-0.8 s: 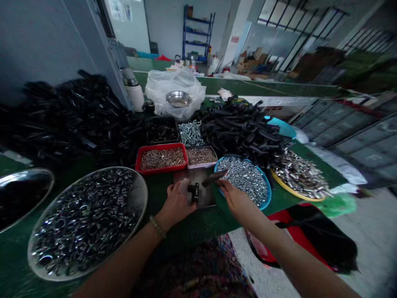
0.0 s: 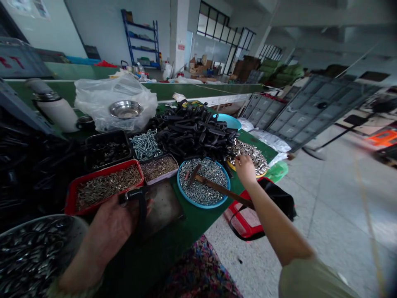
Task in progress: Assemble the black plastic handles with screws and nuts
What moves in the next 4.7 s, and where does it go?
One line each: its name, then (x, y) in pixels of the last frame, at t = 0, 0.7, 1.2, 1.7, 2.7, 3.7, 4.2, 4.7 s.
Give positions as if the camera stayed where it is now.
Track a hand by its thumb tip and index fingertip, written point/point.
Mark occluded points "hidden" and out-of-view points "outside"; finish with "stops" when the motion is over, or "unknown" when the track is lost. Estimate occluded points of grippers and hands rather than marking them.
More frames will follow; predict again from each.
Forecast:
black plastic handle with adjusting screw: (141, 203) (140, 195) (139, 203) (133, 209) (132, 212) (139, 211) (136, 230) (140, 251)
black plastic hooked handle: hidden hidden hidden hidden hidden hidden (158, 206) (174, 236)
small silver metal spring: hidden (208, 162) (152, 198) (145, 192) (136, 206) (138, 196) (125, 200) (143, 209)
left hand: (131, 193)/(142, 189) (146, 195)/(135, 186) (142, 206)/(129, 191) (140, 211)/(124, 191) (139, 211)/(126, 189) (141, 200)/(141, 198) (126, 204)/(133, 202) (143, 218)/(146, 214)
right hand: (232, 161)/(230, 159) (203, 165)/(208, 159) (149, 201)/(154, 196) (145, 198)/(140, 190) (136, 200)/(141, 201) (161, 135)/(160, 131) (148, 172)/(152, 185) (143, 201)/(153, 213)

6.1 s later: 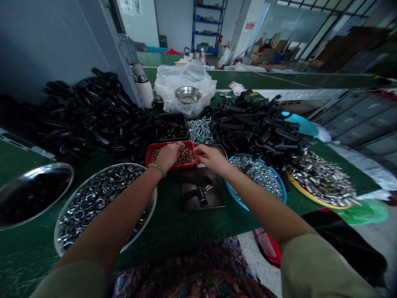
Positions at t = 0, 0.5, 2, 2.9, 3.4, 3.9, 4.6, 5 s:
wooden-handled hammer: (246, 169) (246, 169) (221, 180) (279, 203) stops
black plastic handle with adjusting screw: (190, 195) (190, 195) (200, 194) (196, 183) (192, 194) (192, 194) hidden hidden
black plastic hooked handle: (207, 184) (207, 184) (203, 179) (207, 198) (207, 200) (207, 200) (207, 203) (207, 203)
small silver metal spring: (208, 188) (208, 188) (208, 186) (204, 177) (203, 179) (202, 180) hidden hidden
left hand: (180, 152)/(181, 151) (191, 166)/(189, 155) (194, 196)/(200, 184) (197, 187)/(198, 190) (209, 150)/(208, 152) (210, 151)/(212, 152) (199, 187)/(199, 188) (198, 191)/(198, 191)
right hand: (196, 158)/(193, 156) (215, 183)/(212, 183) (228, 191)/(222, 182) (226, 163)/(225, 160) (216, 154)/(215, 154) (208, 177)/(206, 176) (206, 178)/(205, 179) (208, 180)/(206, 180)

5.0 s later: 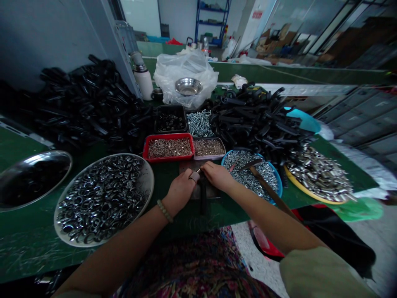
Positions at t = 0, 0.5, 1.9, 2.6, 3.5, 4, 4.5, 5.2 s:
wooden-handled hammer: (272, 193) (252, 167) (225, 181) (240, 177) (240, 183) (253, 177) (277, 195) (277, 195)
left hand: (194, 181)/(195, 181) (195, 190)/(195, 186) (190, 169)/(189, 162) (208, 143)/(207, 145) (200, 181)/(198, 181) (199, 184)/(199, 182) (193, 180)/(195, 178) (195, 184)/(199, 184)
right hand: (204, 172)/(202, 172) (243, 171)/(244, 162) (220, 187)/(213, 172) (239, 184)/(235, 174) (241, 192)/(235, 181) (253, 186)/(252, 175) (237, 171)/(233, 169) (211, 174)/(211, 174)

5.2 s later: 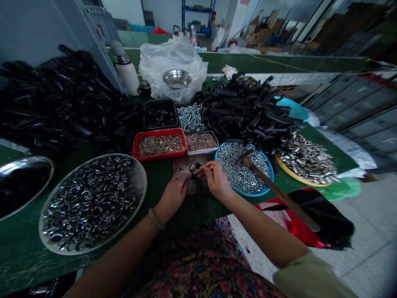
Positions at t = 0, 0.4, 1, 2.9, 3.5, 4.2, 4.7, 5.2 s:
black plastic handle with adjusting screw: hidden hidden hidden (186, 183) (187, 193) hidden hidden outside
black plastic hooked handle: (199, 188) (199, 188) (199, 188) (200, 186) (203, 185) (201, 179) (159, 197) (100, 222)
small silver metal spring: (193, 167) (193, 168) hidden (191, 168) (185, 165) hidden hidden hidden
left hand: (189, 179)/(193, 179) (189, 179)/(193, 179) (194, 175)/(194, 175) (41, 165)/(28, 176) (155, 180)/(154, 175) (186, 196)/(186, 188) unknown
right hand: (205, 168)/(205, 169) (205, 151)/(205, 157) (224, 165)/(220, 160) (206, 184)/(215, 186) (200, 180)/(194, 188) (205, 194)/(203, 181) (186, 121)/(187, 122) (182, 117)/(183, 117)

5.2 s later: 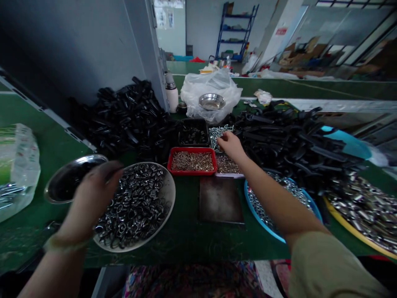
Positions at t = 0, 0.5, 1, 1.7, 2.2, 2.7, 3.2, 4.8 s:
black plastic hooked handle: (133, 227) (72, 239) stops
silver screw: hidden (255, 189) (230, 198) (214, 209) (212, 204) (249, 216) (306, 237) (237, 210)
small black plastic knob: hidden hidden (224, 193) (210, 216) (212, 218) (258, 229) (313, 243) (246, 223)
left hand: (147, 162)/(149, 157) (200, 138)/(199, 135) (226, 198)/(225, 188) (210, 220)/(213, 209) (164, 176)/(164, 177) (250, 222)/(246, 205) (279, 217)/(282, 218) (142, 125)/(144, 132)
right hand: (218, 140)/(217, 140) (253, 190)/(252, 187) (228, 201)/(224, 196) (214, 216)/(214, 207) (216, 221)/(211, 216) (260, 239)/(251, 225) (316, 248)/(313, 238) (249, 224)/(244, 216)

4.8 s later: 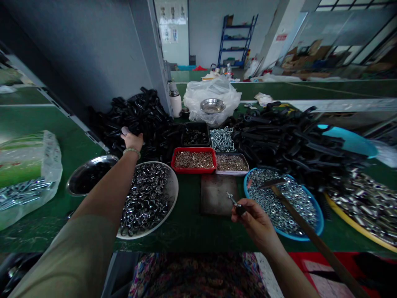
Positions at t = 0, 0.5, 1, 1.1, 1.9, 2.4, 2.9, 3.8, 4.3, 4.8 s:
silver screw: (232, 199) (226, 192) (226, 200) (228, 200) hidden hidden hidden hidden hidden hidden
small black plastic knob: (240, 210) (233, 202) (234, 210) (234, 212) (237, 228) (235, 226) (232, 221) (213, 208) hidden hidden
black plastic handle: hidden (176, 165) (210, 192) (211, 194) (223, 213) (219, 212) (217, 208) (206, 200) (218, 196) (219, 194)
left hand: (149, 126)/(150, 132) (189, 159)/(186, 153) (222, 196)/(210, 181) (222, 196)/(213, 184) (234, 231)/(229, 205) (231, 229)/(224, 199) (227, 216)/(223, 195) (217, 216)/(206, 176) (220, 204)/(226, 190) (219, 203)/(219, 187)
right hand: (242, 211)/(238, 205) (235, 202)/(232, 197) (237, 220)/(223, 208) (237, 221)/(224, 209) (241, 230)/(236, 217) (238, 227)/(231, 213) (233, 220)/(228, 206) (216, 212)/(218, 200) (199, 158)/(198, 157) (228, 188)/(228, 189)

